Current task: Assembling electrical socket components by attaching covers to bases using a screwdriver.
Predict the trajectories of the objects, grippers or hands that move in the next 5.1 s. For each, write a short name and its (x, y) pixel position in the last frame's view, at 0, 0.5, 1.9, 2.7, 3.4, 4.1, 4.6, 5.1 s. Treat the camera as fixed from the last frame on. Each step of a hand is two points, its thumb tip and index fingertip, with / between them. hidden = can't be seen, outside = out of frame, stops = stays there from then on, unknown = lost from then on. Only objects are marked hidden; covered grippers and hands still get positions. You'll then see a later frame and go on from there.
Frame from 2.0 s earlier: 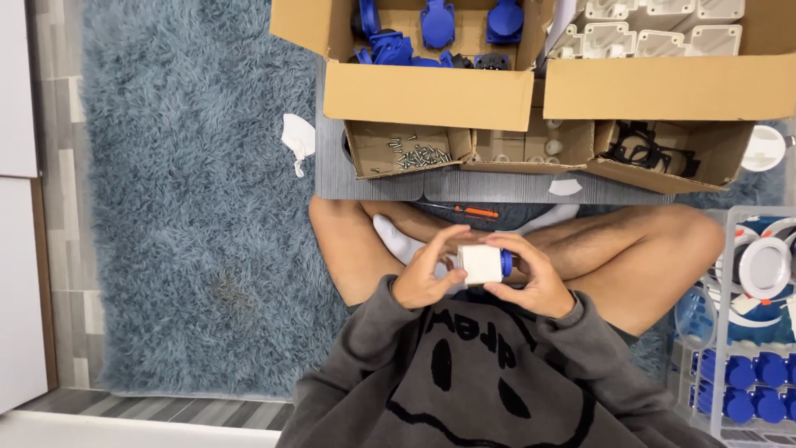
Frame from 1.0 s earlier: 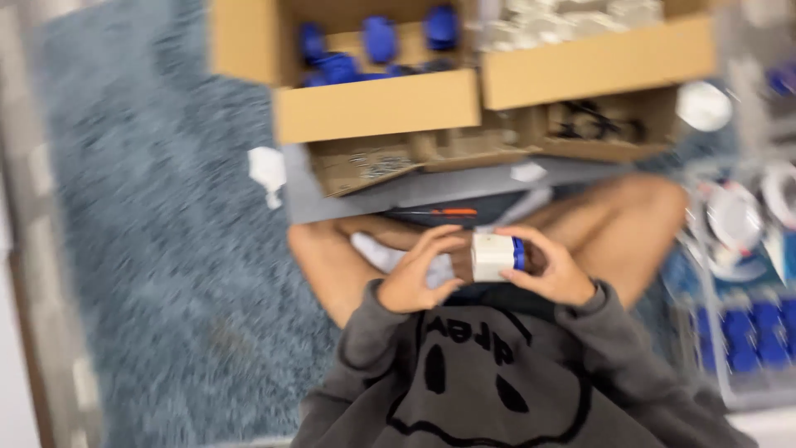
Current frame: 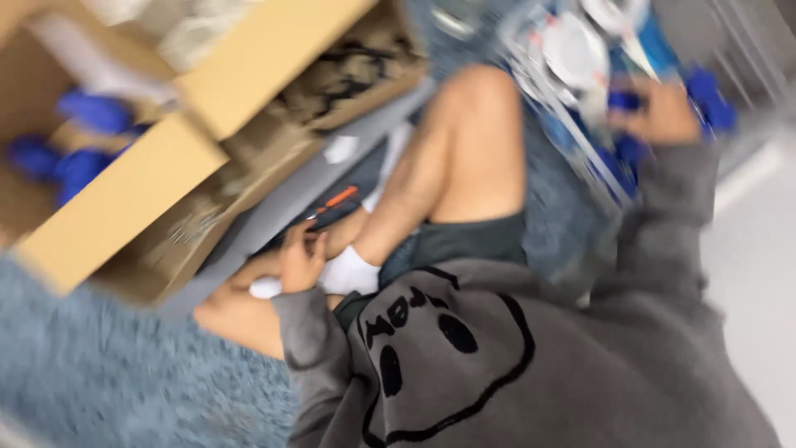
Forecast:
blue socket cover: hidden hidden hidden hidden (38, 155) (293, 209) (280, 208) (273, 206)
black rubber gasket: hidden hidden hidden hidden (332, 82) (363, 190) (347, 219) (321, 233)
left hand: (323, 237)/(311, 222) (318, 237)/(312, 227) (75, 162)/(57, 145) (88, 170)/(73, 150) (30, 182)/outside (288, 236)/(289, 234) (283, 235)/(281, 233) (309, 264)/(291, 253)
right hand: (606, 122)/(615, 81) (566, 115)/(574, 95) (327, 82)/(324, 71) (320, 40)/(350, 49) (357, 72)/(338, 63) (374, 181)/(362, 175) (355, 206)/(344, 203) (342, 214)/(334, 205)

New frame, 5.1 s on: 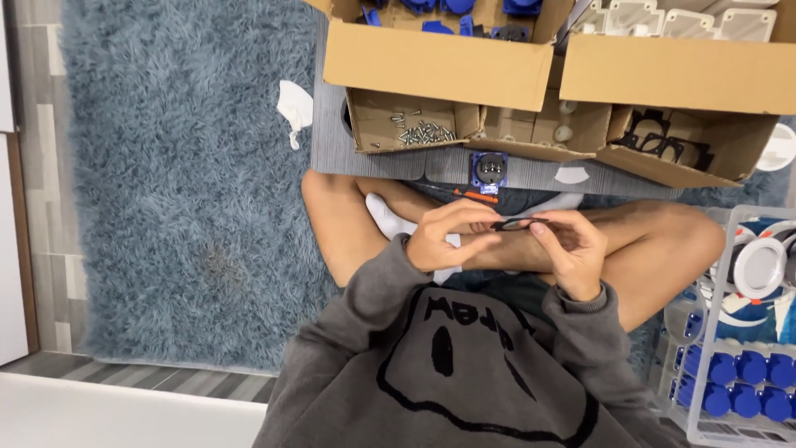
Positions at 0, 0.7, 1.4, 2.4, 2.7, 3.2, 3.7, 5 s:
blue socket cover: (489, 171) (489, 171) (489, 171) (488, 173) (488, 174) (487, 177) (484, 183) (489, 204)
black rubber gasket: (515, 224) (504, 222) (496, 187) (489, 175) (489, 176) (487, 182) (484, 187) (491, 207)
left hand: (497, 239)/(498, 219) (484, 222)/(495, 219) (476, 193)/(487, 194) (470, 177)/(482, 176) (471, 185)/(475, 182) (480, 203)/(468, 193) (490, 205)/(472, 165) (500, 234)/(481, 179)
right hand: (530, 225)/(532, 214) (513, 231)/(517, 223) (509, 197)/(506, 196) (503, 173)/(502, 173) (503, 186)/(504, 184) (509, 194)/(502, 189) (511, 181)/(514, 168) (517, 185)/(518, 182)

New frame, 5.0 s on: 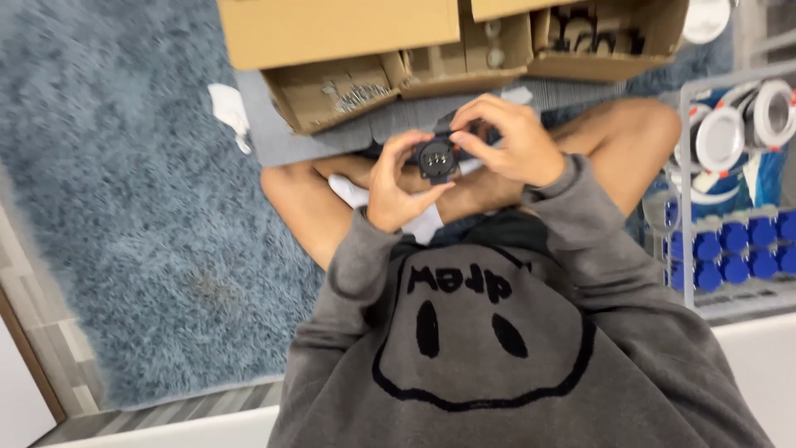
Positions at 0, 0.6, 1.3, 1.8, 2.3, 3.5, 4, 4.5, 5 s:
blue socket cover: (437, 158) (419, 179) (408, 172) (419, 162) (429, 156) (402, 186) (408, 193) stops
black rubber gasket: (438, 161) (419, 179) (411, 172) hidden hidden hidden hidden hidden hidden
white socket base: hidden outside outside (457, 148) (452, 141) (417, 169) (423, 178) stops
left hand: (455, 185)/(421, 134) (432, 209)/(402, 171) (417, 200)/(399, 148) (457, 188)/(416, 128) (461, 174)/(419, 124) (436, 187)/(416, 149) (444, 199)/(426, 159) (441, 191)/(425, 155) (439, 189)/(425, 157)
right hand: (457, 131)/(457, 127) outside outside (457, 174)/(462, 132) (443, 164)/(447, 135) (451, 67)/(454, 56) (434, 48)/(452, 73) (432, 42)/(453, 68) (435, 31)/(443, 54)

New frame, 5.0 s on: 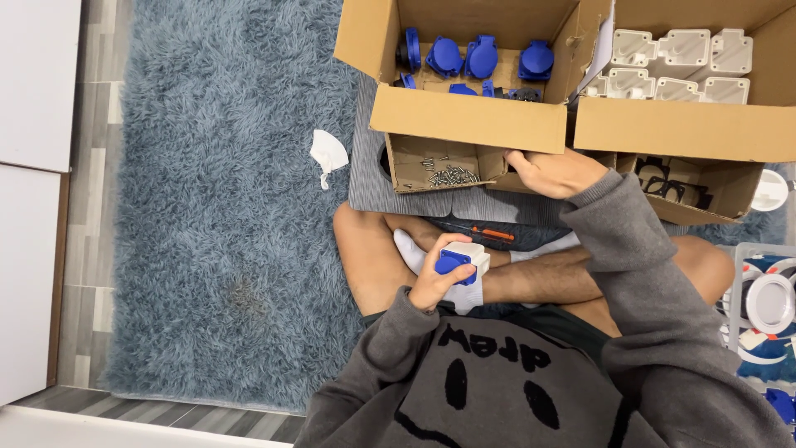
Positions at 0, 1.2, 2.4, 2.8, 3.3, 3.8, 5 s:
blue socket cover: (454, 265) (451, 266) (470, 275) (487, 299) (475, 312) (482, 236) (497, 242)
white socket base: (469, 258) (467, 257) (471, 255) (487, 278) (484, 293) (484, 224) (496, 219)
left hand: (480, 270)/(473, 240) (469, 259)/(469, 235) (503, 285)/(474, 242) (508, 301)/(496, 259) (496, 309)/(505, 279) (499, 252)/(476, 213) (511, 257)/(510, 237)
right hand: (512, 150)/(511, 166) (493, 270)/(490, 260) (491, 260)/(489, 254) (504, 247)/(488, 275) (487, 256)/(488, 285) (475, 244)/(475, 222) (508, 204)/(490, 208)

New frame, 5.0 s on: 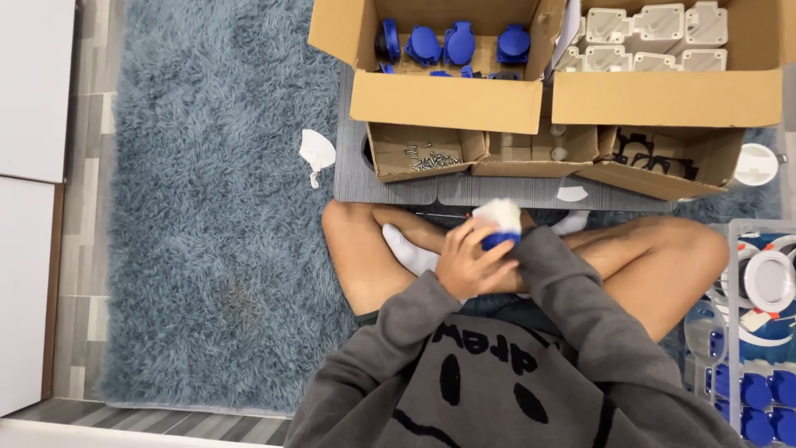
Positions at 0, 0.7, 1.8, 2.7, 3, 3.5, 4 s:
blue socket cover: (500, 240) (464, 253) (542, 262) (490, 213) stops
white socket base: (498, 218) (448, 241) (484, 243) (483, 212) stops
left hand: (514, 254)/(513, 235) (448, 247)/(440, 234) (481, 265)/(476, 226) (495, 228)/(470, 203) (496, 229)/(469, 203) (502, 230)/(470, 202) (502, 232)/(483, 198)
right hand: (506, 202)/(488, 207) (477, 259)/(467, 238) (537, 288)/(541, 242) (473, 224)/(500, 191) (473, 223)/(500, 192) (471, 223)/(500, 191) (475, 225)/(488, 199)

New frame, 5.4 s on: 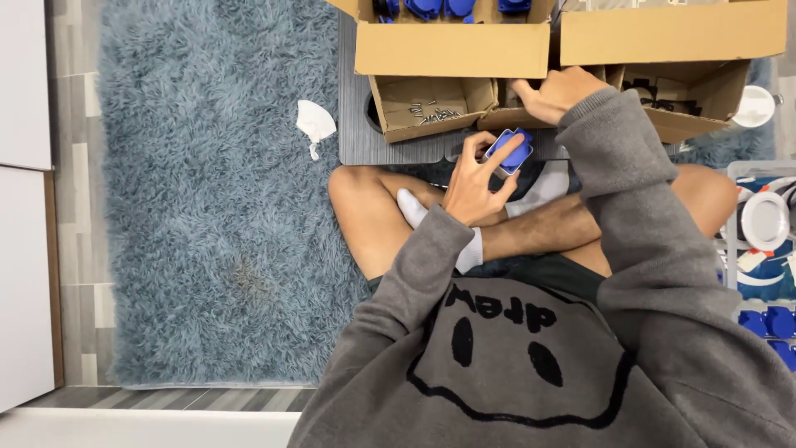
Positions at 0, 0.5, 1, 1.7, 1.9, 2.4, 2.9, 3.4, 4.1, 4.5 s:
blue socket cover: (510, 151) (507, 155) (513, 171) (520, 184) (514, 182) (518, 187) (518, 186) (519, 184) (508, 174) (500, 155)
white socket base: (507, 156) (504, 157) (514, 177) (521, 189) (517, 187) (519, 191) (519, 190) (522, 188) (518, 177) (504, 157)
small white plastic plug: hidden (567, 100) (547, 179) (548, 186) (542, 192) (543, 193) (545, 195) (544, 194) (550, 180) (554, 140)
left hand: (512, 175)/(520, 139) (518, 179)/(517, 144) (522, 193)/(523, 153) (526, 206)/(526, 162) (523, 204)/(522, 161) (522, 207)/(524, 166) (525, 208)/(525, 165) (525, 204)/(525, 163) (521, 196)/(513, 152) (507, 176)/(502, 137)
right hand: (516, 77)/(539, 98) (551, 115)/(565, 89) (542, 185)/(547, 168) (547, 194)/(552, 182) (542, 199)/(546, 188) (544, 198)/(546, 186) (544, 201)/(545, 191) (543, 201)/(545, 190) (550, 183)/(556, 171) (554, 149)/(556, 137)

